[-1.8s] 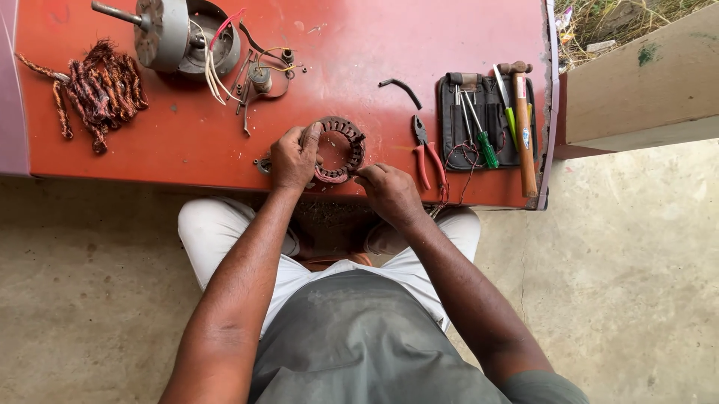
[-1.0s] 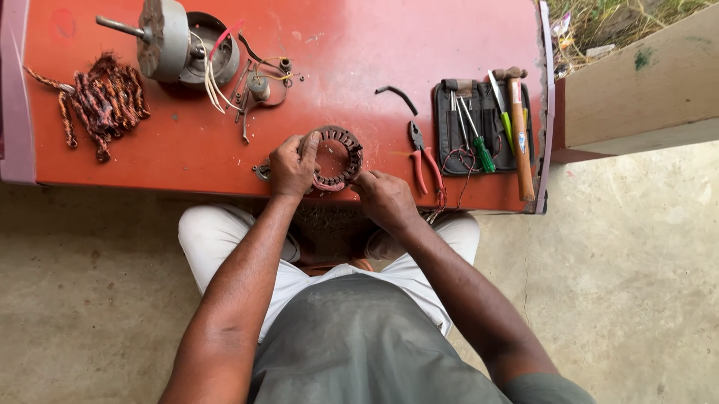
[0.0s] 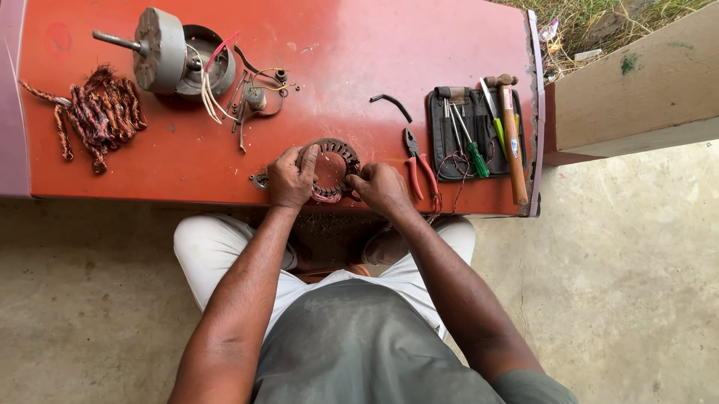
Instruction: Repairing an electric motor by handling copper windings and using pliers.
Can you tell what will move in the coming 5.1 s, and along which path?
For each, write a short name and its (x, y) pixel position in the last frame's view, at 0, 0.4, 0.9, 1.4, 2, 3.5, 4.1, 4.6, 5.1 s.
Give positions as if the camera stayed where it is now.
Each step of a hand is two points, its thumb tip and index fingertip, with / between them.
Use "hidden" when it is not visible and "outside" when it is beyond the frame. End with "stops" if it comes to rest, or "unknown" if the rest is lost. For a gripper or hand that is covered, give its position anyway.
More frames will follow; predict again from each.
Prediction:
slotted motor stator ring with copper windings: (329, 169) (330, 170) (332, 150) (331, 157) (332, 157) (331, 166) stops
left hand: (316, 147)/(312, 156) (318, 147)/(314, 156) (338, 127)/(326, 126) (343, 197)/(339, 171) (333, 176)/(328, 172) (334, 188)/(322, 182) (337, 192)/(329, 178) (332, 199)/(328, 184) (327, 198)/(331, 194)
right hand: (348, 178)/(362, 186) (353, 180)/(358, 185) (363, 185)/(364, 177) (351, 175)/(356, 152) (354, 149)/(350, 157) (338, 186)/(341, 178) (357, 174)/(349, 169) (344, 188)/(343, 180) (340, 182)/(342, 177)

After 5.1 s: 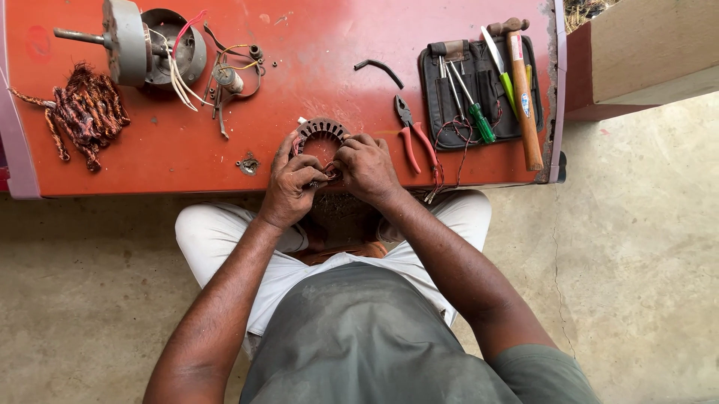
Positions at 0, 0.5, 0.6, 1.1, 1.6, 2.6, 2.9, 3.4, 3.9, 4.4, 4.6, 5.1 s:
slotted motor stator ring with copper windings: (322, 149) (323, 157) (323, 153) (329, 150) (334, 158) (343, 134) (342, 134) (345, 137) (342, 143) stops
red-handled pliers: (410, 129) (410, 129) (410, 129) (416, 128) (415, 131) (356, 193) (353, 188) (353, 184) stops
left hand: (322, 183)/(325, 179) (329, 195)/(329, 179) (329, 193)/(330, 182) (305, 171)/(299, 130) (325, 149)/(310, 133) (354, 119)/(337, 113) (352, 117)/(335, 113) (356, 125)/(338, 121) (346, 122)/(330, 120) (340, 113)/(326, 117) (343, 118)/(328, 120) (345, 123)/(331, 121)
right hand: (335, 166)/(337, 160) (334, 175)/(331, 165) (331, 182)/(331, 165) (399, 155)/(408, 126) (418, 146)/(426, 132) (366, 221)/(347, 196) (361, 216)/(344, 190) (360, 210)/(343, 185) (364, 212)/(354, 184) (366, 209)/(362, 179) (365, 211)/(357, 181) (361, 198)/(359, 174)

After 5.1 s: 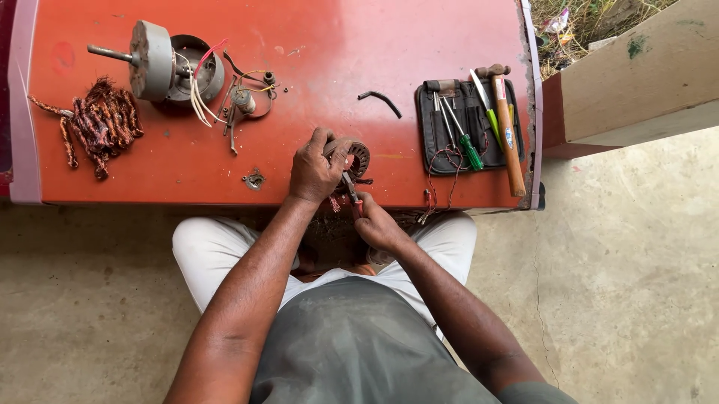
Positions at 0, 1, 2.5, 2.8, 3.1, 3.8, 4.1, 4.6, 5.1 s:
slotted motor stator ring with copper windings: (344, 162) (344, 159) (337, 162) (330, 158) stops
red-handled pliers: (356, 202) (359, 200) (359, 231) (367, 218) (366, 213) (367, 208) (381, 175) (386, 157) (386, 157)
left hand: (349, 142)/(335, 139) (350, 144)/(334, 142) (328, 131)/(319, 140) (312, 127)/(302, 139) (321, 160)/(320, 148) (333, 184)/(339, 172) (339, 187)/(338, 162) (338, 185)/(330, 171) (340, 188)/(329, 176)
right hand: (359, 214)/(357, 191) (360, 209)/(349, 209) (367, 248)/(347, 226) (365, 239)/(350, 222) (369, 229)/(353, 214) (369, 226)/(354, 210) (378, 192)/(384, 179) (346, 166)/(349, 155) (352, 152)/(358, 160)

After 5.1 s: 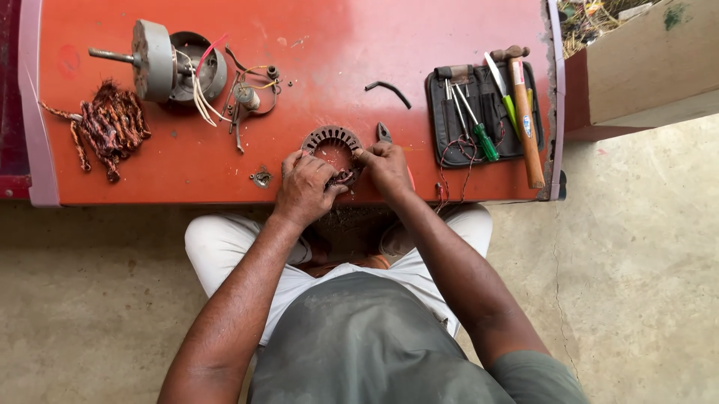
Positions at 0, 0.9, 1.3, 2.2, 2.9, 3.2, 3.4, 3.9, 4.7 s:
left hand: (344, 190)/(332, 178) (342, 189)/(335, 170) (338, 193)/(340, 174) (339, 189)/(338, 180) (341, 165)/(333, 167) (335, 189)/(335, 179) (336, 179)/(333, 177) (328, 192)/(336, 175) (327, 196)/(343, 156)
right hand: (356, 153)/(362, 161) (355, 161)/(357, 157) (344, 184)/(346, 176) (346, 184)/(350, 180) (344, 186)/(349, 180) (343, 187)/(349, 180) (343, 188)/(352, 183) (342, 190)/(342, 178) (349, 189)/(347, 185)

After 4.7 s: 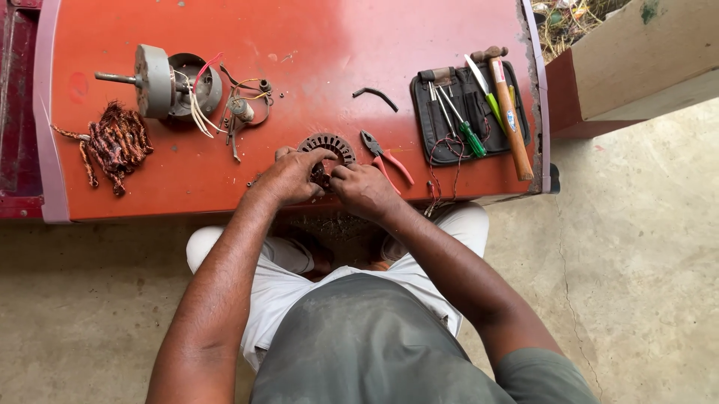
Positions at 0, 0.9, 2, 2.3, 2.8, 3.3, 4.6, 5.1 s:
red-handled pliers: (381, 157) (381, 157) (381, 157) (379, 161) (365, 227) (350, 210) (354, 201) (360, 204)
left hand: (320, 196)/(333, 156) (319, 198)/(333, 157) (324, 205)/(333, 155) (325, 204)/(334, 174) (325, 203)/(329, 185) (326, 203)/(330, 184) (326, 200)/(311, 202) (383, 201)/(383, 214)
right hand: (341, 188)/(339, 184) (337, 189)/(327, 169) (354, 187)/(344, 154) (385, 194)/(394, 153) (374, 254)/(354, 230) (356, 240)/(341, 214) (353, 223)/(349, 221) (360, 221)/(357, 227)

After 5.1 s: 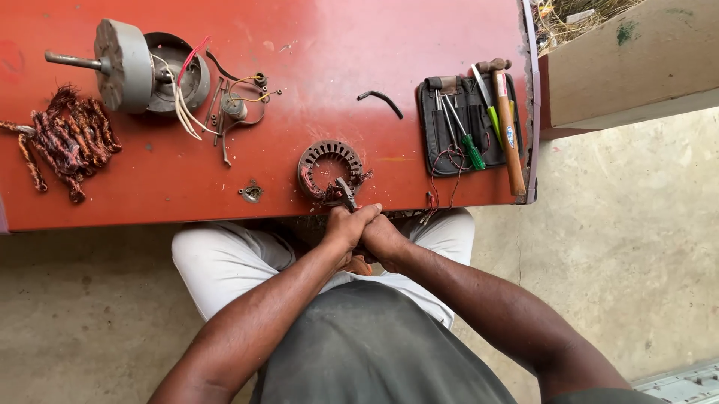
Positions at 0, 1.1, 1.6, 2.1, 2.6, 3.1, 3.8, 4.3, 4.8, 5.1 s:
slotted motor stator ring with copper windings: (330, 171) (323, 161) (320, 164) (325, 168) (326, 170) (322, 166) (319, 157) (331, 156) (332, 150) (331, 150)
red-handled pliers: (353, 209) (383, 176) (391, 178) stops
left hand: (378, 207)/(375, 218) (328, 191)/(327, 171) (323, 190)/(322, 177) (324, 187)/(318, 182) (326, 191)/(323, 172) (318, 176)/(313, 170) (310, 152)/(292, 134) (333, 125)/(322, 138) (335, 117)/(316, 133) (334, 118)/(314, 130)
right hand: (352, 226)/(347, 232) (374, 195)/(387, 180) (334, 188)/(332, 178) (331, 187)/(336, 178) (340, 182)/(339, 176) (343, 183)/(341, 175) (346, 176)/(346, 170) (344, 164)/(345, 163) (344, 171)/(346, 163) (340, 170)/(346, 164)

